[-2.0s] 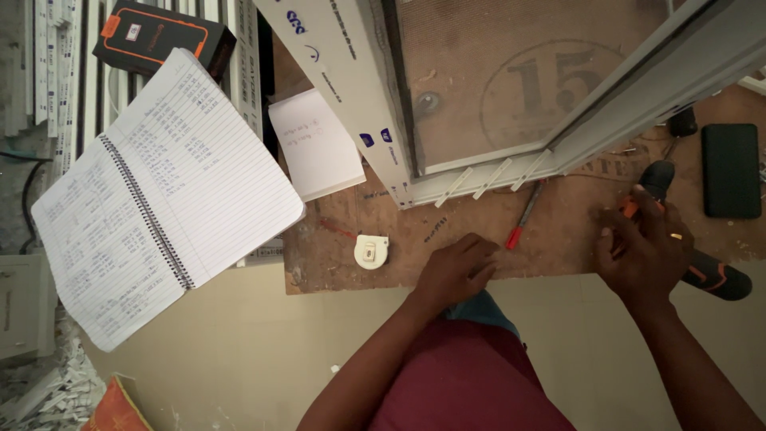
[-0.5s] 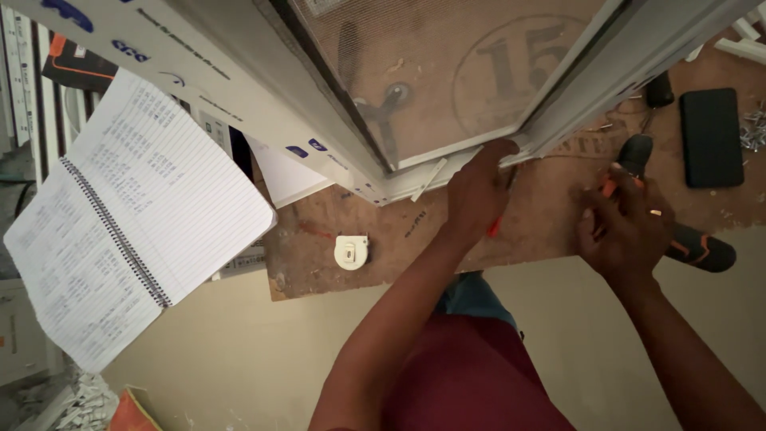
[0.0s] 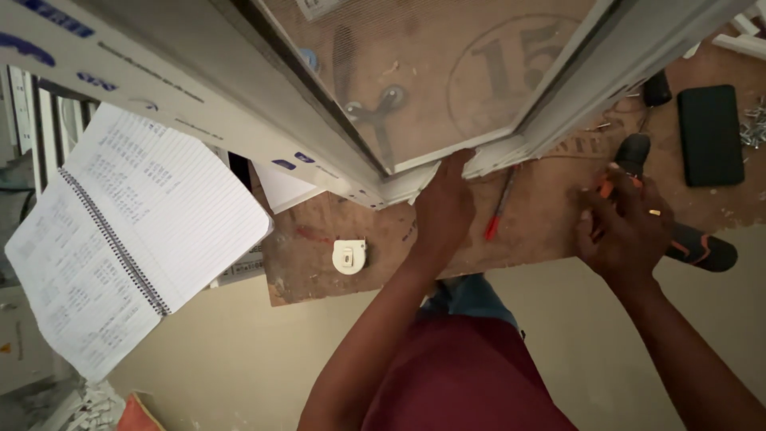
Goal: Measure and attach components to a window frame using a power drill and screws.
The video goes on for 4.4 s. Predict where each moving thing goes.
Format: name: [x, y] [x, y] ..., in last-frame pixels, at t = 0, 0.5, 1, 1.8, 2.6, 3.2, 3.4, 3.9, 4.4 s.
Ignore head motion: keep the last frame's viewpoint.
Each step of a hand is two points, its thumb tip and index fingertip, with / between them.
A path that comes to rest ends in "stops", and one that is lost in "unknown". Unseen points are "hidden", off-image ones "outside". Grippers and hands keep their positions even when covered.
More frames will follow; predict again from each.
white tape measure: [348, 256] [348, 256] [348, 256] [348, 256] [348, 256] [348, 256] [348, 256] [348, 256] [387, 261]
small white strip: [420, 189] [424, 180] [428, 172] [428, 182] hidden hidden hidden hidden hidden
left hand: [462, 185]/[467, 151] [450, 191]/[462, 162] [428, 193]/[432, 161] [422, 200]/[439, 175] [447, 243]/[448, 223] [444, 243]/[449, 228] [445, 245]/[450, 230] [403, 255]/[398, 241] [401, 278]/[379, 235]
right hand: [590, 210]/[587, 197] [591, 209]/[587, 195] [592, 208]/[588, 196] [593, 213]/[590, 199] [592, 213]/[588, 201] [592, 213]/[591, 208] [592, 213]/[591, 207] [594, 214]/[592, 206] [432, 264]/[430, 242]

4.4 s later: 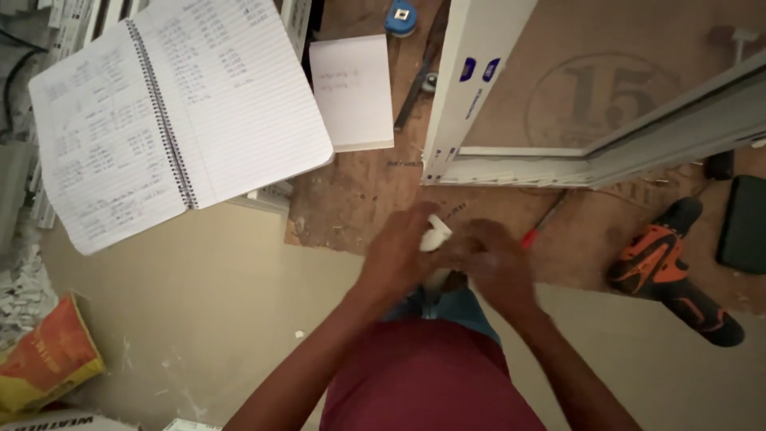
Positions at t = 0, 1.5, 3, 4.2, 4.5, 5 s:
white tape measure: [433, 235] hidden hidden [380, 206] [380, 205] [366, 209]
left hand: [441, 256]/[434, 207] [403, 189]/[410, 180] [404, 196]/[405, 186] [396, 193]/[397, 185] [395, 192]/[397, 185] [434, 215]/[431, 203]
right hand: [467, 253]/[471, 231] [467, 184]/[463, 174] [529, 225]/[534, 208] [564, 236]/[572, 224] [565, 235]/[570, 225] [566, 238]/[573, 218]

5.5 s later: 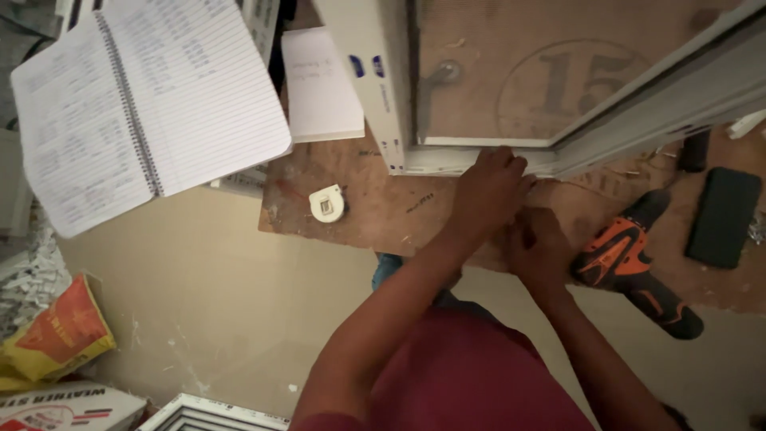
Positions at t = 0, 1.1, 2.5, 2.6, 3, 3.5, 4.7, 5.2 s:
small white strip: hidden [509, 166] [505, 153] [492, 164] [492, 164] [492, 164] [492, 164] [500, 158]
left hand: [530, 180]/[522, 167] [520, 181]/[518, 167] [507, 160]/[492, 168] [499, 165]/[487, 164] [452, 176]/[450, 162] [452, 169]/[451, 160] [444, 205]/[439, 178] [477, 183]/[491, 158]

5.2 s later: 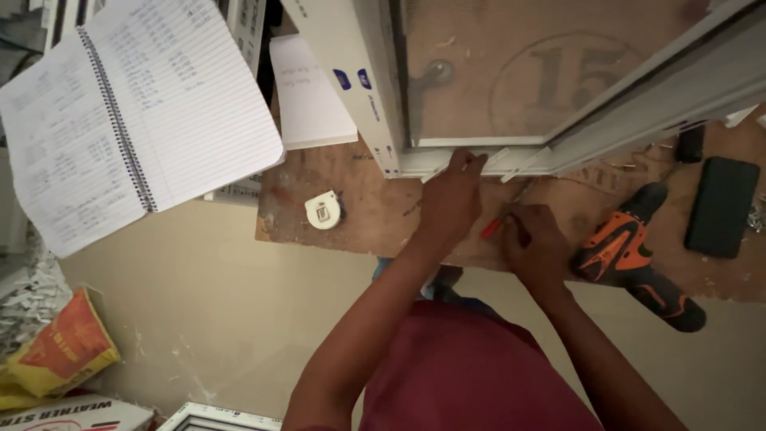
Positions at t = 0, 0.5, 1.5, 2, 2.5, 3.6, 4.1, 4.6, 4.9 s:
left hand: [472, 184]/[484, 158] [472, 181]/[485, 156] [476, 174]/[486, 155] [490, 170]/[483, 167] [471, 184]/[494, 161] [494, 191]/[508, 166] [434, 221]/[437, 198] [439, 226]/[441, 205] [469, 196]/[475, 167]
right hand: [510, 220]/[509, 209] [511, 219]/[509, 210] [508, 223]/[505, 209] [510, 223]/[507, 209] [510, 223]/[508, 209] [510, 221]/[510, 212] [512, 224]/[511, 209] [561, 251]/[569, 220] [610, 288]/[644, 217]

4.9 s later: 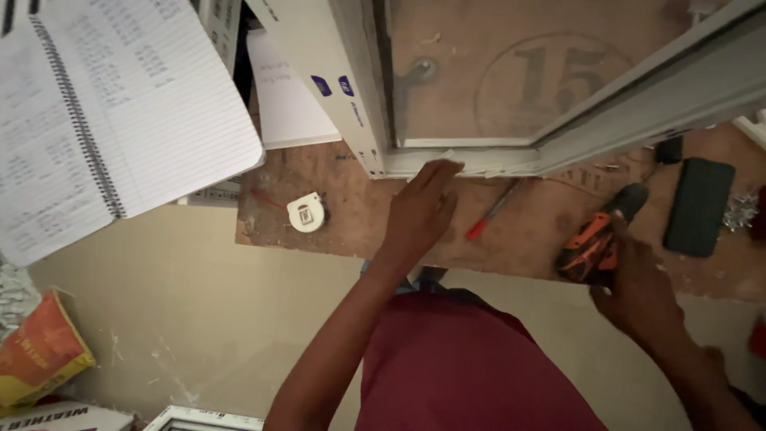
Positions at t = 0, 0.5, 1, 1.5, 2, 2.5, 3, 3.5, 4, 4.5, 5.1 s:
orange and black cordless drill: [602, 243] [587, 269] [520, 183] [499, 169] [492, 174] [501, 172] [505, 171] [510, 172] [510, 173] [499, 170] [542, 199]
small white strip: hidden [461, 168] [452, 175] [449, 180] [447, 182] [448, 180] [450, 180] [452, 180] [453, 179] [451, 177] [458, 173]
left hand: [449, 195]/[455, 165] [451, 183]/[464, 155] [448, 186]/[454, 156] [445, 186]/[455, 160] [445, 184]/[458, 164] [444, 187]/[458, 165] [449, 183]/[458, 169] [445, 182]/[457, 166] [446, 180]/[456, 168] [443, 182]/[457, 167] [455, 181]/[458, 166]
right hand: [589, 282]/[620, 212] [569, 303]/[599, 239] [511, 206]/[523, 177] [484, 191]/[494, 172] [478, 195]/[486, 167] [487, 195]/[489, 166] [485, 195]/[490, 166] [488, 197]/[502, 168] [491, 199]/[503, 165] [477, 195]/[489, 159] [519, 227]/[530, 186]

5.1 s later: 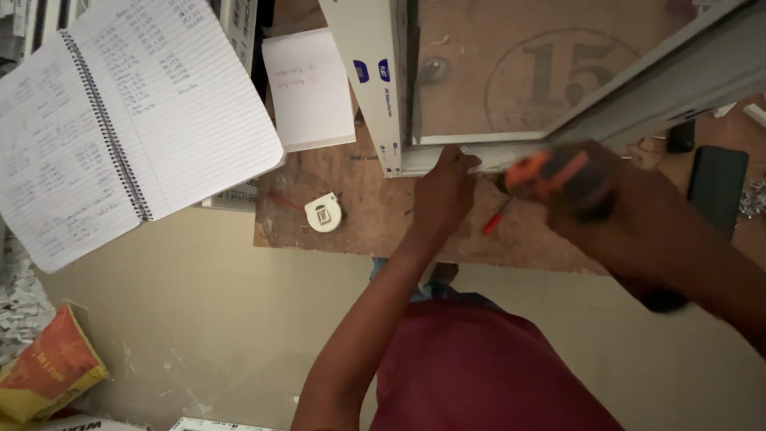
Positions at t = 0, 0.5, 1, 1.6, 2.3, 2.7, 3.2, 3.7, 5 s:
white tape measure: [323, 213] [323, 213] [323, 213] [323, 213] [323, 213] [323, 213] [334, 214] [344, 231] [485, 256]
orange and black cordless drill: [569, 186] [635, 220] [656, 232] [543, 211] [608, 221] [628, 209] stops
pen with red cap: [500, 212] [500, 212] [500, 212] [500, 212] [500, 212] [500, 212] [493, 222] [493, 216] [500, 270]
small white strip: [476, 169] [491, 191] [485, 204] [469, 209] [489, 203] [488, 202] [474, 214] stops
left hand: [472, 177]/[475, 163] [461, 213]/[467, 193] [460, 219]/[463, 204] [459, 223]/[463, 201] [465, 216]/[469, 212] [460, 223]/[468, 202] [367, 226]/[362, 198] [360, 221]/[362, 213] [496, 265]/[493, 241]
right hand: [545, 215]/[552, 176] [607, 265]/[621, 205] [596, 278]/[611, 224] [560, 252]/[568, 209] [603, 276]/[606, 213] [556, 242]/[546, 219] [537, 250]/[491, 220] [497, 223]/[486, 209] [507, 262]/[493, 244]

